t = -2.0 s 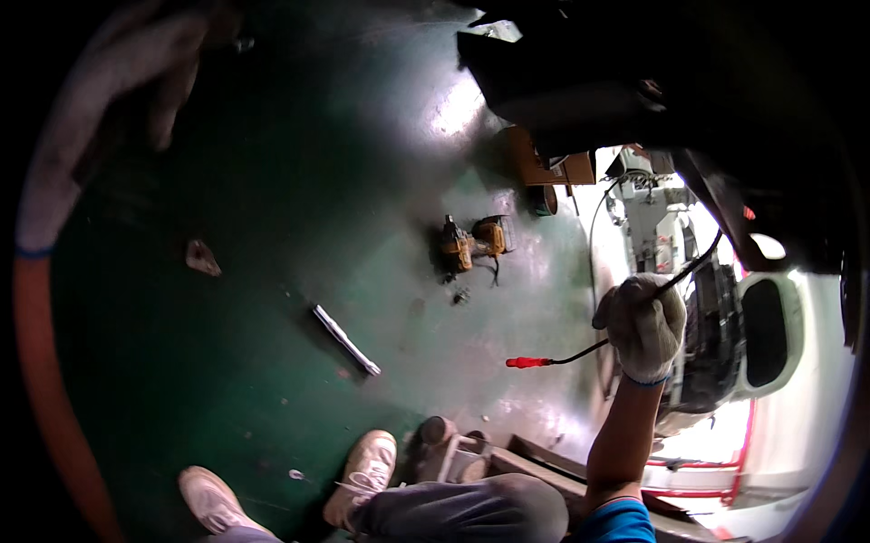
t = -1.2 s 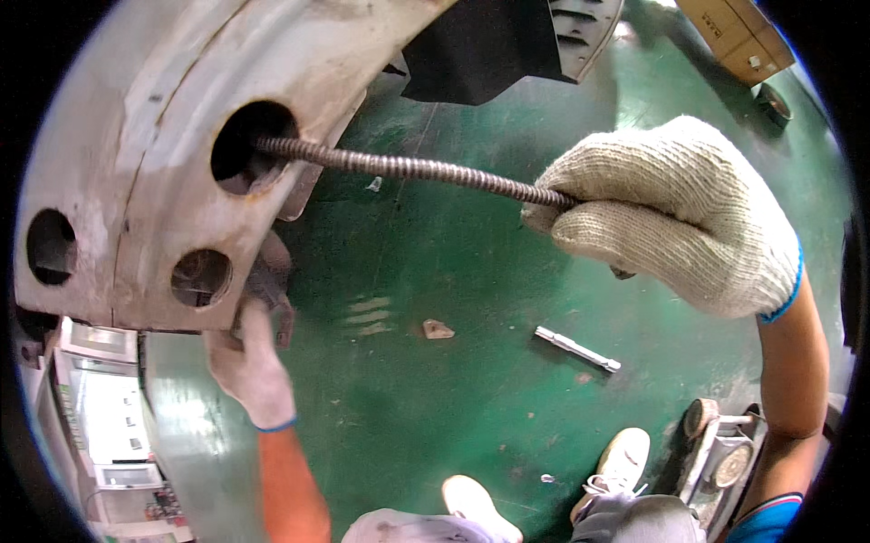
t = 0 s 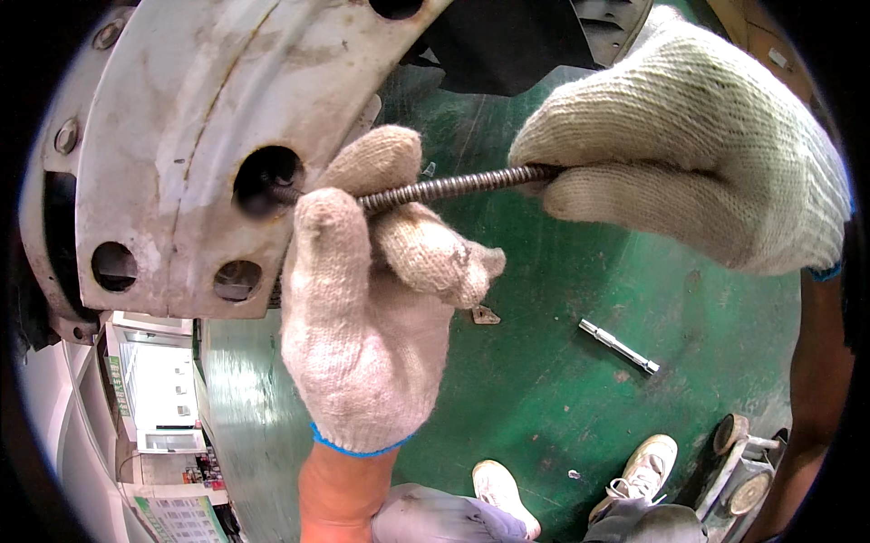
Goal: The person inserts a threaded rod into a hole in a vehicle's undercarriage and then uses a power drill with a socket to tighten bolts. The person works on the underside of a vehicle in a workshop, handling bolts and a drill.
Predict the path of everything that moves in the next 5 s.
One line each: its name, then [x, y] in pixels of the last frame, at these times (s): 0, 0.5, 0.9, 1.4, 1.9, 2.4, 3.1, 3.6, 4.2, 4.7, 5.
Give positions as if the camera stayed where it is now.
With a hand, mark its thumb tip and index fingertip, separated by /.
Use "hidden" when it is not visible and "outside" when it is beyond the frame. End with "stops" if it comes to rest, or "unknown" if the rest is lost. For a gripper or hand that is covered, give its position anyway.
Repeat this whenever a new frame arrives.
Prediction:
flexible magnetic pickup rod with red handle: [462, 183] [458, 191] [460, 209] [447, 207] [441, 206] [444, 189] [434, 252] [424, 255] [426, 221] [430, 227] [431, 211]
left hand: [277, 219]/[379, 131] [290, 221]/[381, 139] [281, 207]/[384, 132] [277, 211]/[373, 145] [271, 210]/[366, 142] [278, 216]/[372, 141] [269, 226]/[368, 162] [260, 236]/[357, 168] [270, 233]/[355, 160] [284, 236]/[359, 167] [253, 234]/[365, 156]
right hand: [561, 218]/[556, 175] [575, 196]/[563, 156] [568, 248]/[558, 200] [547, 250]/[539, 203] [521, 244]/[500, 189] [554, 216]/[536, 168] [533, 322]/[534, 257] [520, 314]/[517, 271] [489, 267]/[477, 210] [508, 268]/[486, 213] [546, 229]/[530, 193]

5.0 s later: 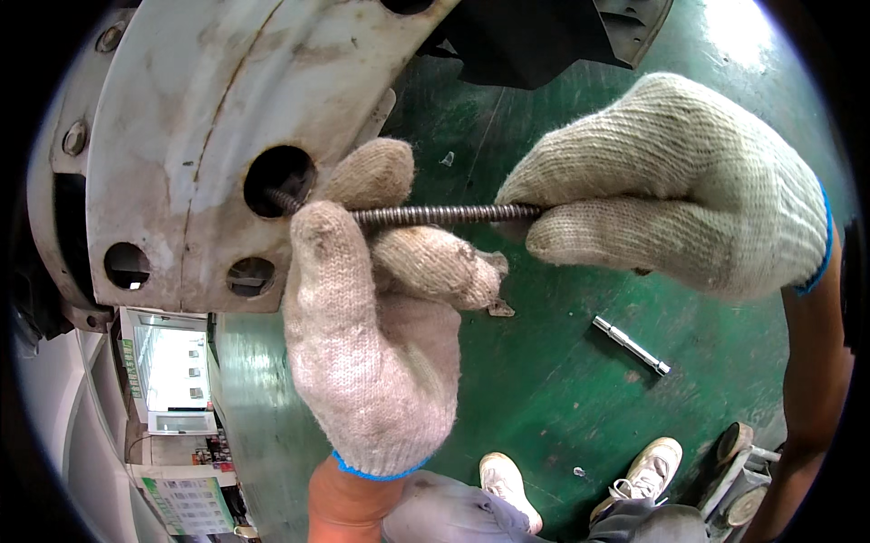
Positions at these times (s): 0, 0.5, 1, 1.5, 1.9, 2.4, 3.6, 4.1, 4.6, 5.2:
flexible magnetic pickup rod with red handle: [449, 213] [456, 236] [457, 250] [453, 245] [462, 261] [447, 255] [473, 256] [455, 255] [454, 262] [470, 261]
left hand: [272, 232]/[383, 156] [300, 229]/[387, 163] [301, 214]/[387, 160] [297, 226]/[372, 164] [308, 233]/[388, 179] [295, 222]/[381, 166] [312, 243]/[411, 178] [299, 224]/[378, 165] [297, 231]/[373, 174] [318, 230]/[400, 175]
right hand: [560, 234]/[546, 197] [566, 264]/[559, 224] [547, 306]/[547, 270] [545, 298]/[531, 252] [549, 312]/[538, 262] [522, 319]/[522, 265] [568, 302]/[557, 257] [555, 295]/[547, 253] [552, 308]/[530, 269] [566, 313]/[545, 272]

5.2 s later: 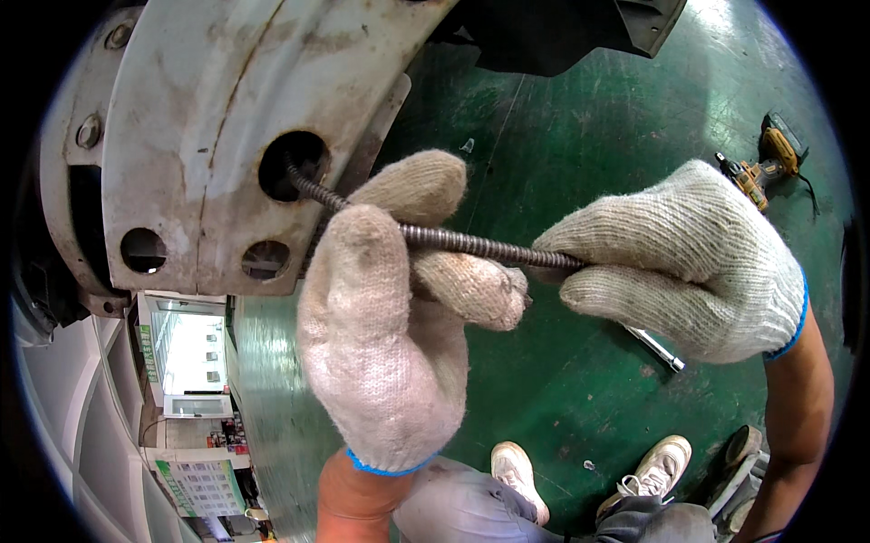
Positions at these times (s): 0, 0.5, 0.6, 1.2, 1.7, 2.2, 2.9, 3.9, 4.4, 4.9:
flexible magnetic pickup rod with red handle: [483, 247] [473, 258] [461, 255] [460, 252] [460, 244] [490, 266] [514, 285] [565, 295] [662, 378] [793, 383]
small rusty bolt: hidden hidden hidden hidden hidden hidden hidden [362, 194] [460, 209] [552, 300]
left hand: [324, 216]/[411, 158] [306, 216]/[406, 161] [301, 214]/[396, 159] [302, 223]/[377, 168] [296, 221]/[369, 164] [325, 247]/[410, 182] [416, 278]/[472, 219] [369, 287]/[408, 189] [451, 223]/[468, 191] [542, 307]/[552, 282]
right hand: [582, 305]/[562, 260] [567, 327]/[552, 281] [561, 322]/[545, 278] [555, 301]/[533, 265] [543, 296]/[526, 261] [571, 318]/[550, 279] [597, 308]/[577, 272] [607, 298]/[595, 260] [696, 382]/[705, 368] [731, 348]/[732, 317]

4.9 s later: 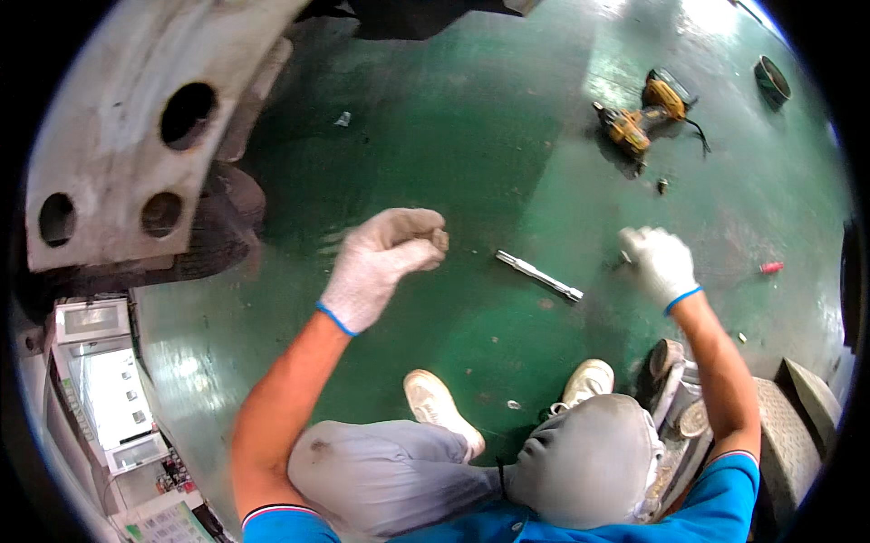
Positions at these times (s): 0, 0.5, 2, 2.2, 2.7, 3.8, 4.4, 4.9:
chrome socket extension bar: [540, 276] [535, 271] [485, 291] [475, 280] [396, 324] hidden hidden [98, 208]
small rusty bolt: [439, 239] [416, 249] [420, 258] [406, 243] [307, 254] hidden hidden hidden
left hand: [429, 247]/[436, 222] [403, 259]/[416, 228] [421, 269]/[433, 240] [401, 248]/[416, 221] [304, 283]/[337, 208] [119, 234]/[104, 173] [135, 230]/[112, 148] [189, 307]/[115, 233]
right hand: [633, 270]/[628, 241] [567, 302]/[557, 283] [558, 324]/[555, 281] [580, 329]/[573, 276] [547, 346]/[551, 286] [163, 342]/[55, 194] unknown

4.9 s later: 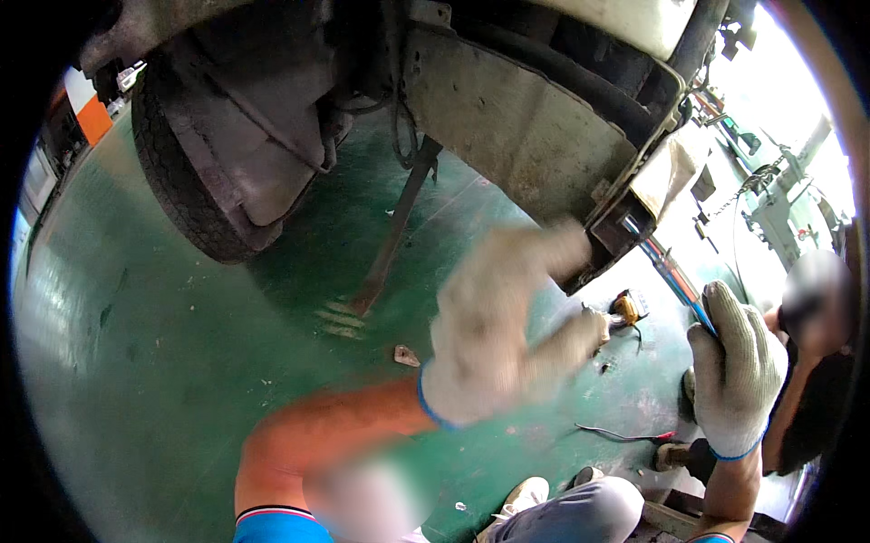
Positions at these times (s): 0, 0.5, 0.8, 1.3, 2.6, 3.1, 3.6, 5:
chrome socket extension bar: [673, 276] [678, 273] [682, 284] [683, 279] [679, 279] [669, 274] [650, 324] [678, 314]
yellow and black cordless impact wrench: [618, 316] [618, 316] [618, 316] [618, 316] [618, 316] [615, 319] [612, 321] [653, 407]
left hand: [598, 328]/[591, 239] [708, 280]/[720, 283] [707, 275]/[715, 290] [699, 278]/[710, 275] [697, 279]/[712, 270] [702, 268]/[709, 270] [670, 245]/[679, 211] [670, 243]/[688, 223]
right hand: [708, 336]/[716, 295] [710, 342]/[736, 302] [721, 365]/[742, 324] [733, 372]/[732, 329] [721, 354]/[731, 325] [734, 335]/[710, 356] [639, 332]/[643, 323] [652, 406]/[666, 379]

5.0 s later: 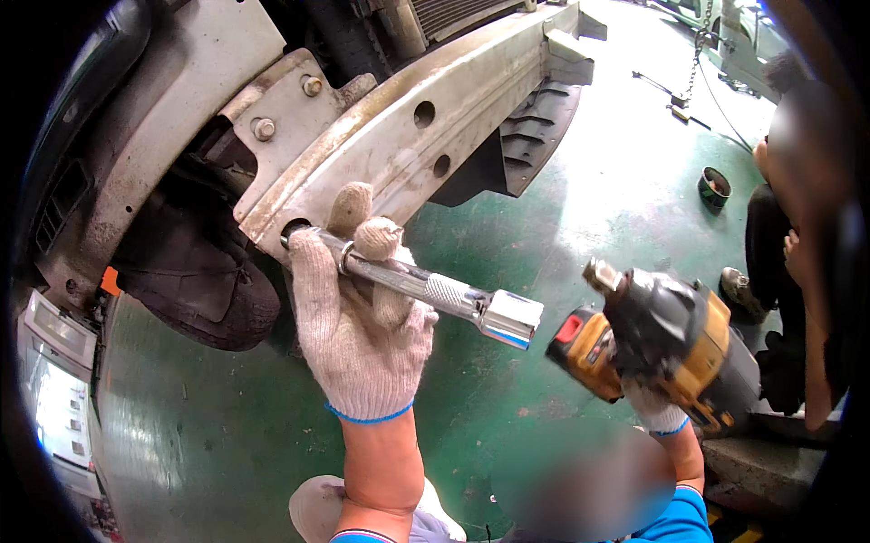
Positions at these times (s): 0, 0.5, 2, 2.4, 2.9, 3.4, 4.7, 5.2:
chrome socket extension bar: [415, 282] [415, 278] [411, 273] [410, 281] [403, 286] [408, 271] [387, 268] [390, 269]
yellow and black cordless impact wrench: [659, 346] [649, 365] [697, 351] [658, 373] [601, 371] [628, 353] [664, 366] [680, 357]
left hand: [279, 252]/[356, 187] [293, 247]/[363, 191] [296, 242]/[364, 186] [278, 244]/[345, 182] [281, 248]/[338, 192] [290, 242]/[346, 187] [335, 231]/[390, 206] [332, 230]/[394, 201]
right hand: [622, 357]/[633, 317] [613, 374]/[625, 327] [634, 337]/[632, 301] [617, 379]/[618, 306] [553, 450]/[549, 382] [620, 314]/[606, 272] [667, 344]/[668, 314] [684, 335]/[681, 301]

